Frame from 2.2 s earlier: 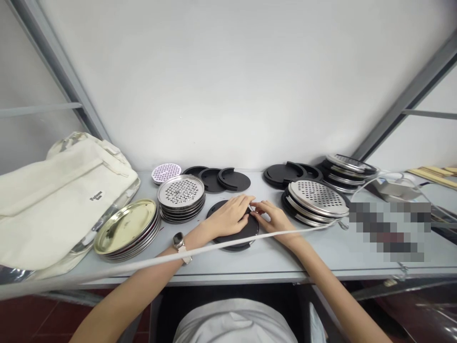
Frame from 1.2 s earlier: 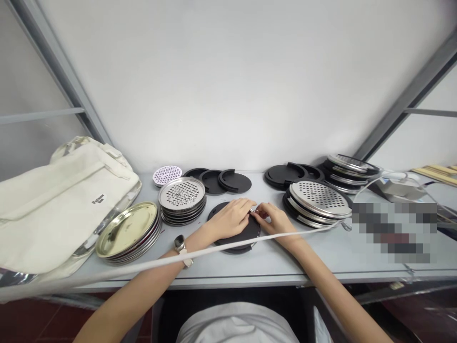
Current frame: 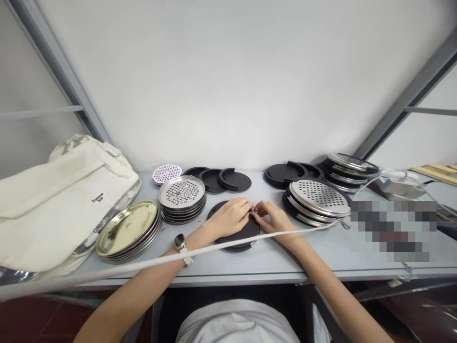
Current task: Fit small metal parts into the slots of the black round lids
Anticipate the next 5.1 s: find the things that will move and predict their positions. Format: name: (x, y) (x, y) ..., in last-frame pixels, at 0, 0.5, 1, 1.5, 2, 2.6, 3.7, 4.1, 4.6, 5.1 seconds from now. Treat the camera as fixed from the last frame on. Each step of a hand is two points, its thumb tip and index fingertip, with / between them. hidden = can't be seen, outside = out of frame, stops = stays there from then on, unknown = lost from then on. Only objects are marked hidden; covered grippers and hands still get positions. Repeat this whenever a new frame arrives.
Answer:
small metal part: (253, 211) (253, 210) (255, 210) (254, 209) (254, 208) (254, 200) (245, 199) stops
left hand: (249, 214)/(254, 214) (246, 211)/(251, 214) (243, 206)/(253, 207) (246, 209)/(255, 209) (248, 215)/(246, 213) (244, 209)/(242, 209) (242, 207)/(244, 205) stops
right hand: (254, 214)/(257, 215) (257, 212)/(256, 214) (262, 215)/(255, 212) (257, 212)/(255, 215) (258, 210)/(262, 218) (256, 201)/(256, 206) (247, 201)/(246, 207) (249, 203)/(249, 208) (248, 202)/(250, 209) (249, 200)/(253, 208)

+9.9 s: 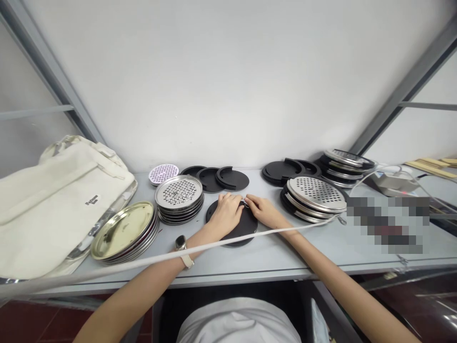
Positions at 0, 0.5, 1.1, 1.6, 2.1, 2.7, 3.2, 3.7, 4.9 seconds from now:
left hand: (243, 205)/(245, 204) (242, 205)/(245, 205) (242, 205)/(245, 205) (242, 205)/(245, 205) (242, 205)/(246, 206) (242, 205)/(245, 207) (243, 205)/(245, 206) (244, 205)/(248, 199) (245, 207)/(253, 197)

